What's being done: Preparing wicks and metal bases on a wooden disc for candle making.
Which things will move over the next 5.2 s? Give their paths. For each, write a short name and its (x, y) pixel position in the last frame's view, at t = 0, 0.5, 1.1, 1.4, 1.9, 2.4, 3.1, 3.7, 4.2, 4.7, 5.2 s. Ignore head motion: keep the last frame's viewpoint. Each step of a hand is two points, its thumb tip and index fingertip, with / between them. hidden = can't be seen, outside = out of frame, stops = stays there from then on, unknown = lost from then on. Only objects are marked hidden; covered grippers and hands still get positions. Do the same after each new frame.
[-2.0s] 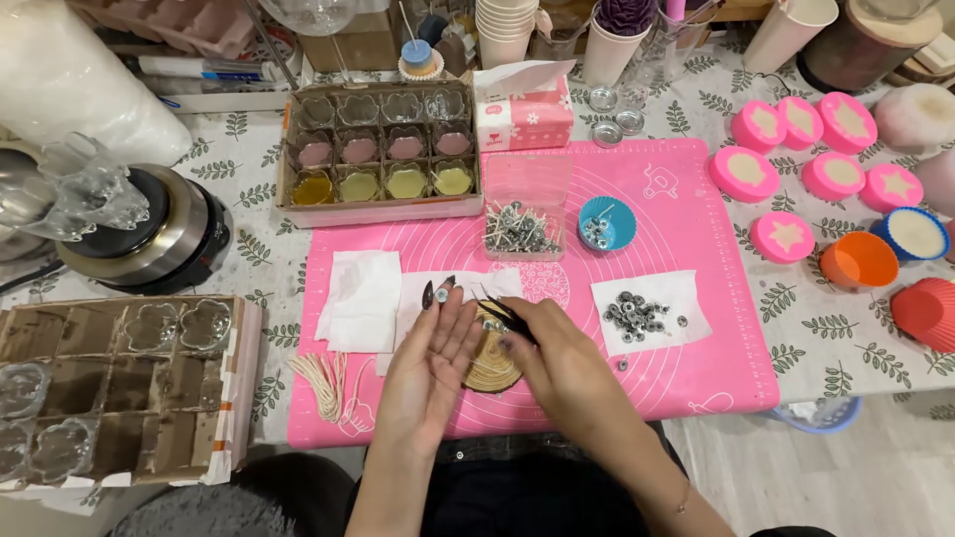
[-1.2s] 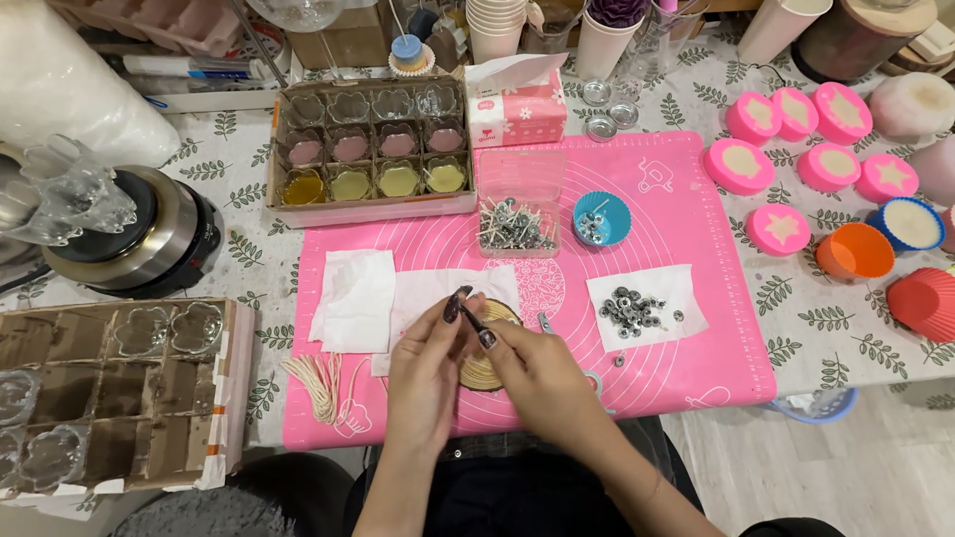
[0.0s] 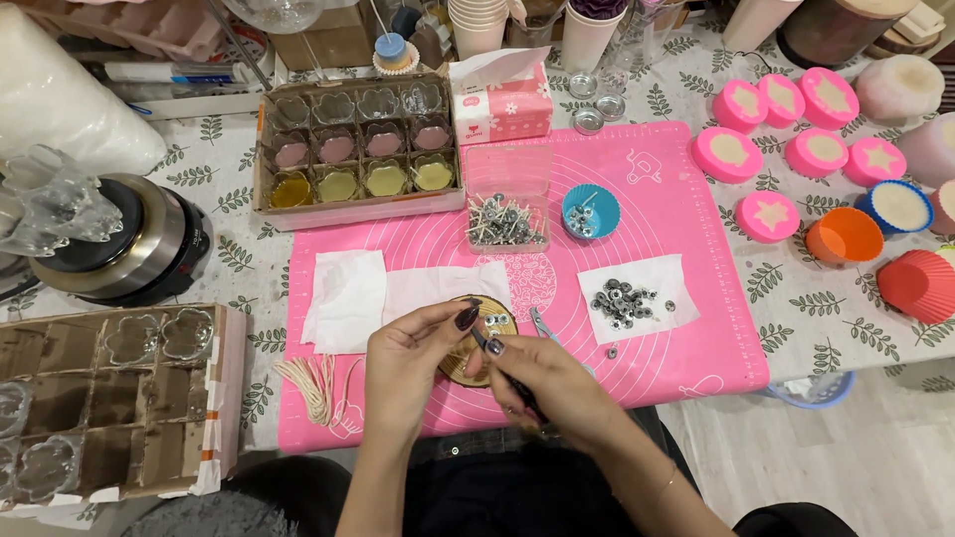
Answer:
black tweezers: (507, 379) (538, 285) (545, 304) stops
small light-blue scissors: (543, 328) (543, 328) (543, 328) (543, 328) (543, 328) (543, 328) (543, 347) (561, 338) (489, 374) (492, 378) (560, 349)
white wick string: hidden (468, 362) (478, 338) (441, 324) (437, 328) (441, 324) (466, 337) (470, 331) stops
small metal wick base: (473, 312) (418, 296) (399, 310) (409, 311) (427, 321) (436, 322) (449, 320) (451, 314) (458, 312) (454, 307) hidden
left hand: (461, 320)/(470, 306) (410, 306)/(413, 284) (387, 318)/(406, 305) (400, 323)/(412, 299) (418, 332)/(425, 309) (431, 334)/(437, 309) (438, 325)/(420, 283) (441, 321)/(415, 284) (448, 319)/(426, 293) (442, 314)/(420, 288) (484, 211)/(486, 163)
right hand: (497, 344)/(475, 373) (549, 304)/(552, 273) (493, 346)/(496, 334) (459, 341)/(460, 329) (447, 341)/(445, 320) (465, 335)/(452, 317) (546, 361)/(555, 330) (567, 356)/(570, 322) (496, 380)/(465, 380) (488, 399)/(460, 383) (564, 369)/(569, 340)

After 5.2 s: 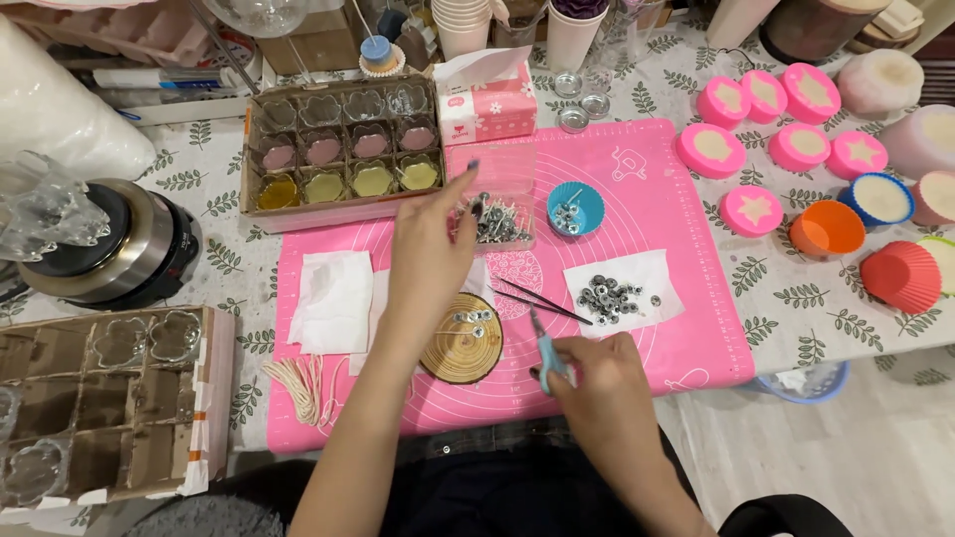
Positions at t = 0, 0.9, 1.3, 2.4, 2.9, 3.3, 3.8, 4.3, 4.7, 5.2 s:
black tweezers: (543, 301) (543, 301) (543, 301) (543, 301) (543, 301) (543, 301) (543, 301) (543, 301) (516, 284) (458, 325)
small light-blue scissors: (548, 355) (523, 363) stops
white wick string: (455, 334) (455, 334) (455, 334) (456, 360) (444, 326) (446, 322) (442, 319) (450, 365) stops
small metal wick base: (461, 316) (461, 316) (461, 316) (419, 305) (440, 319) (442, 316) (439, 315) (411, 309) (403, 306) (426, 305)
left hand: (471, 218)/(473, 171) (433, 316)/(424, 279) (423, 323)/(415, 284) (408, 318)/(420, 289) (427, 325)/(437, 295) (431, 322)/(439, 288) (431, 324)/(439, 287) (412, 318)/(399, 290) (393, 321)/(408, 301) (410, 319)/(429, 301)
right hand: (553, 375)/(558, 346) (532, 313)/(538, 290) (490, 324)/(487, 308) (490, 349)/(478, 334) (460, 339)/(468, 311) (459, 335)/(466, 314) (450, 331)/(458, 310) (473, 329)/(460, 315) (532, 299)/(531, 275) (476, 346)/(474, 321)

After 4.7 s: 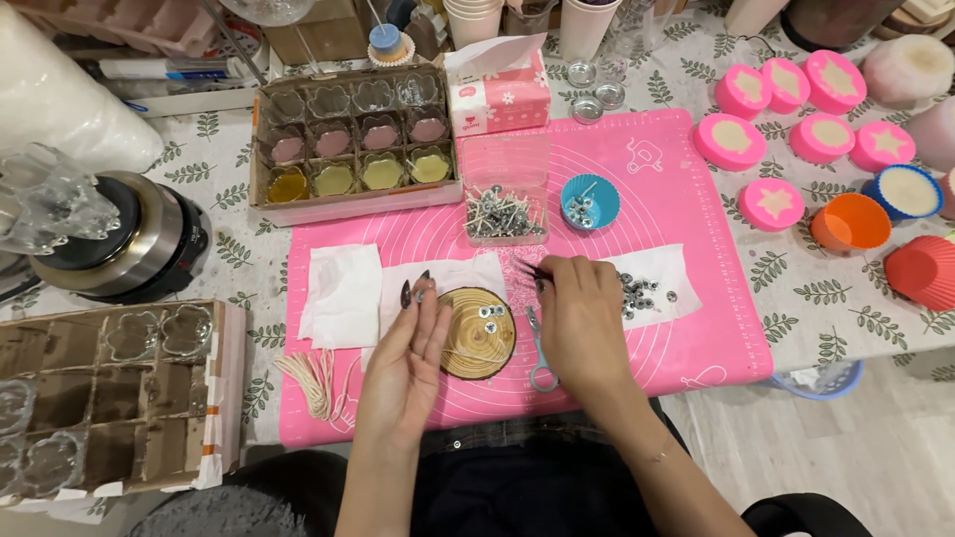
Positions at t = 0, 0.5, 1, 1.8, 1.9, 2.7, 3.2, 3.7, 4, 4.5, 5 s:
black tweezers: (534, 272) (477, 313) (469, 316) (488, 322) (483, 316) (497, 322) (496, 318) (527, 271) (558, 296) stops
white wick string: (475, 357) (475, 357) (475, 357) (475, 357) (475, 357) (475, 357) (475, 357) (475, 357) (475, 357) (457, 314) (449, 356)
small metal wick base: (416, 295) (440, 295) (454, 301) (465, 304) (463, 299) (460, 293) (469, 292) (405, 284) (420, 288) (442, 298) (460, 314)
left hand: (406, 311)/(421, 291) (424, 308)/(442, 291) (445, 313)/(450, 287) (463, 294)/(428, 239) (453, 307)/(432, 258) (450, 299)/(456, 277) (457, 302)/(462, 273) (396, 296)/(411, 275) (408, 306)/(427, 281) (431, 315)/(443, 290) (450, 321)/(459, 301)
right hand: (547, 288)/(546, 264) (491, 335)/(489, 310) (481, 332)/(474, 313) (482, 331)/(468, 322) (484, 329)/(474, 308) (484, 327)/(469, 299) (487, 330)/(470, 326) (544, 310)/(538, 264) (507, 368)/(507, 341) (478, 326)/(473, 311) (475, 316)/(473, 304)

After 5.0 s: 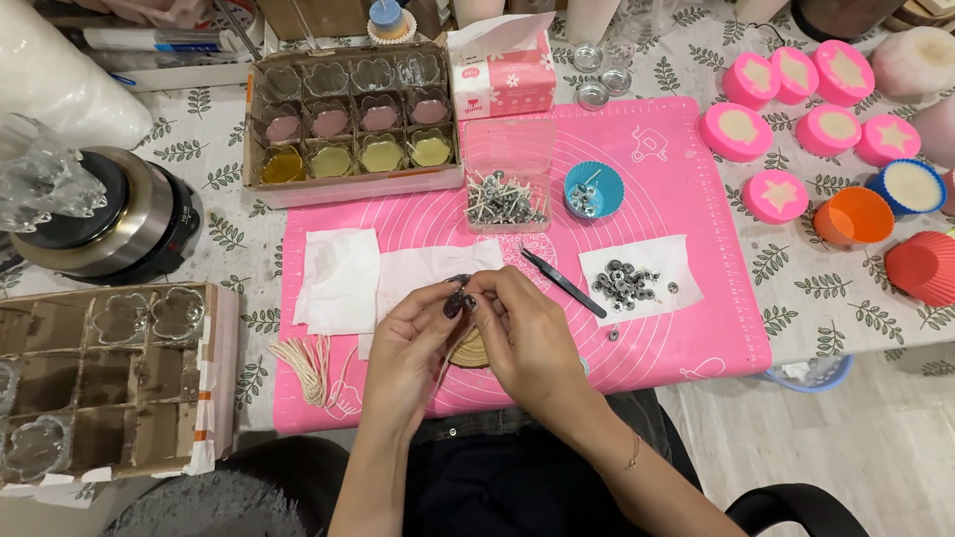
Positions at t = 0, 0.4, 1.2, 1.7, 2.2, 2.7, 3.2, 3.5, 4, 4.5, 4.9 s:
small light-blue scissors: (537, 340) (537, 340) (537, 340) (537, 340) (538, 344) (532, 327) (481, 352) (474, 345) (470, 351) (550, 336) (539, 322)
white wick string: (454, 343) (460, 340) (459, 325) (447, 331) (444, 324) (446, 314) (456, 315) (453, 314) (457, 325) (461, 338) (461, 338)
small metal wick base: (461, 300) (465, 303) (456, 295) (439, 289) (437, 286) (439, 278) (449, 282) (446, 286) (441, 288) hidden hidden
left hand: (451, 307)/(461, 287) (456, 312)/(458, 288) (445, 308)/(444, 283) (434, 301)/(438, 283) (432, 297)/(434, 279) (432, 293)/(436, 272) (443, 296)/(448, 279) (441, 298)/(447, 283) (435, 298)/(439, 286) (456, 219)/(461, 200) (455, 288)/(450, 260)
right hand: (478, 302)/(476, 290) (474, 308)/(464, 299) (476, 301)/(475, 254) (538, 315)/(547, 304) (547, 369)/(552, 321) (548, 339)/(546, 309) (495, 337)/(456, 360) (487, 330)/(447, 352) (465, 350)/(443, 353) (559, 347)/(558, 302) (535, 336)/(555, 299)

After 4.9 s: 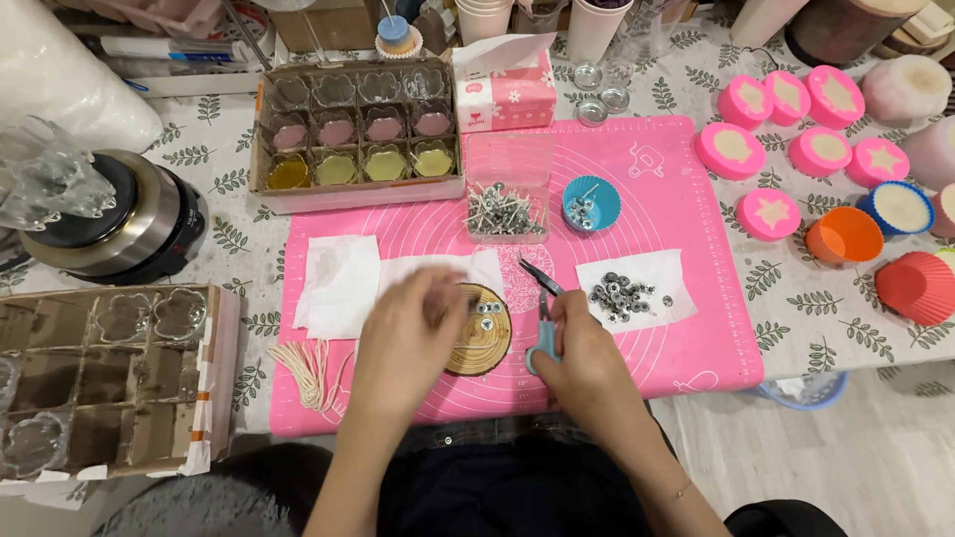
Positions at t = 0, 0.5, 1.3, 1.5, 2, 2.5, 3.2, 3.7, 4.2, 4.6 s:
small light-blue scissors: (543, 337) (540, 314) (540, 314) (540, 314) (540, 314) hidden hidden hidden (542, 345) (543, 353)
white wick string: (475, 346) (475, 346) (487, 364) (493, 351) (467, 375) (468, 319) (467, 392) (459, 380) (468, 343) (460, 346)
small metal wick base: (483, 309) (483, 309) (483, 309) (483, 309) (456, 287) (455, 302) (469, 303) (457, 300) (442, 304) (437, 305)
left hand: (460, 304)/(455, 276) (428, 350)/(422, 313) (470, 306)/(464, 269) (474, 307)/(469, 268) (448, 297)/(434, 263) (435, 305)/(441, 278) (453, 305)/(439, 275) (447, 302)/(431, 272) (437, 314)/(435, 294) (427, 314)/(427, 300)
right hand: (536, 352)/(556, 316) (500, 381)/(496, 381) (517, 368)/(518, 356) (525, 346)/(524, 338) (519, 339)/(504, 325) (483, 321)/(477, 305) (479, 314)/(478, 305) (477, 318)/(484, 278) (540, 367)/(557, 338) (559, 375)/(561, 341)

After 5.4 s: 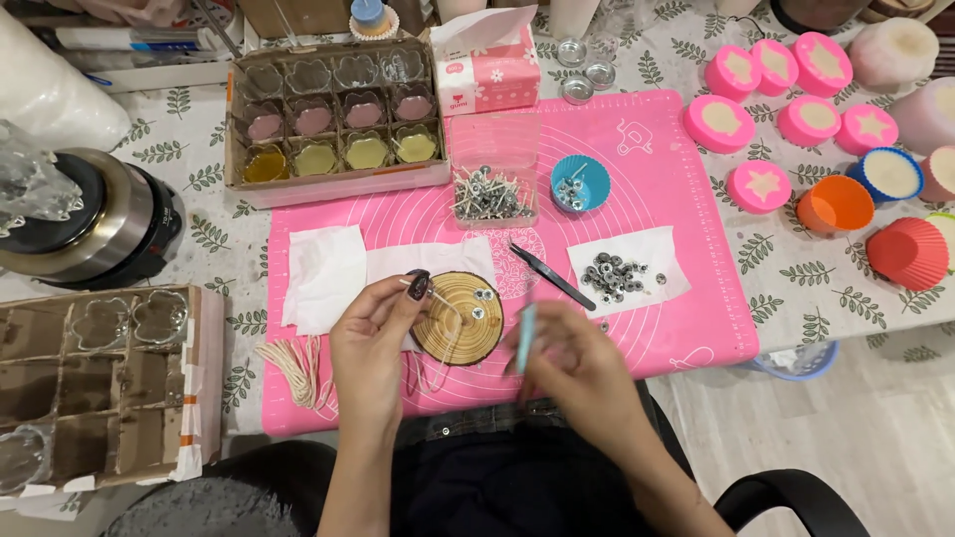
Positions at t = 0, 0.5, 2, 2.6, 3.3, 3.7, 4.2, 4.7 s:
small light-blue scissors: (525, 336) (477, 338) (539, 307) (544, 295) (544, 295) (544, 295) (544, 295) hidden
white wick string: (455, 321) (455, 306) (451, 362) (451, 379) (482, 359) (478, 373) (467, 316) (449, 323)
small metal wick base: (421, 283) (442, 279) hidden hidden hidden hidden hidden hidden
small metal wick base: (477, 313) (477, 313) (477, 313) (477, 313) (477, 313) (474, 306) (418, 287) (430, 292)
left hand: (415, 293)/(415, 279) (437, 290)/(436, 276) (430, 332)/(429, 304) (470, 318)/(477, 287) (453, 311)/(443, 272) (470, 313)/(464, 283) (406, 295)/(406, 264) (423, 299)/(428, 266)
right hand: (525, 355)/(522, 320) (488, 320)/(446, 348) (521, 342)/(526, 329) (503, 373)/(480, 367) (531, 324)/(511, 318) (520, 333)/(506, 321) (487, 321)/(475, 310) (467, 312)/(469, 299)

